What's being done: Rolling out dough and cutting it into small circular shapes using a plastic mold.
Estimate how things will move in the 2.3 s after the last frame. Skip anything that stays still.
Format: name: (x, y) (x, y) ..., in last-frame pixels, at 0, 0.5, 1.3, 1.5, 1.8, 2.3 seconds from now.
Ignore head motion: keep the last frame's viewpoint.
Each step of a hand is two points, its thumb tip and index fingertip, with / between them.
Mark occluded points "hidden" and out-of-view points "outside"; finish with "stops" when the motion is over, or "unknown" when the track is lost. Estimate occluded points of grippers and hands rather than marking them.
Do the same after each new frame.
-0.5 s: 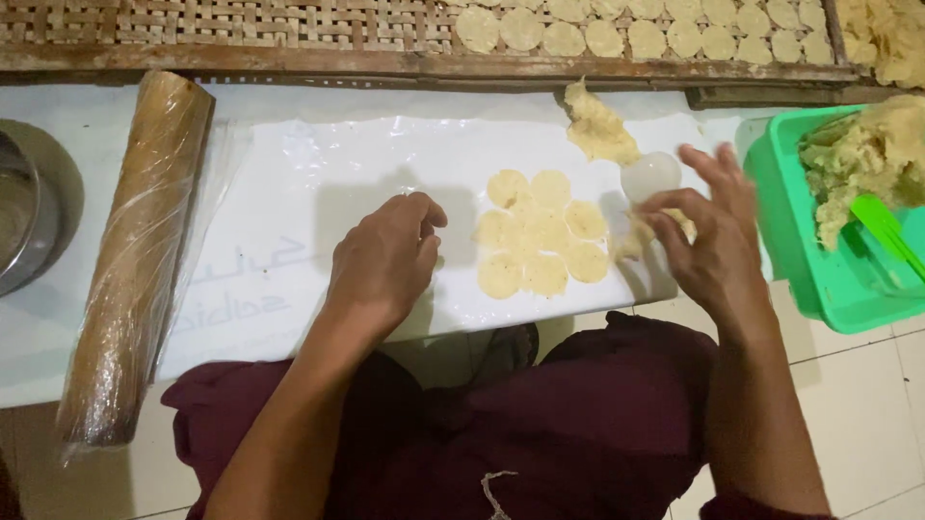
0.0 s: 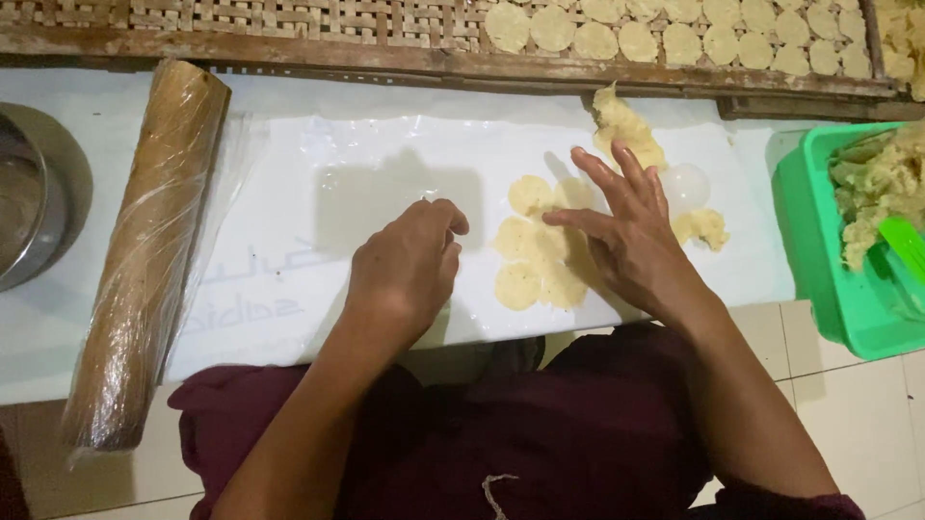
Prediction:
right hand: (590, 233)/(551, 223) (593, 242)/(546, 228) (552, 232)/(552, 219) (544, 234)/(555, 224) (559, 235)/(561, 230) (585, 228)/(561, 218)

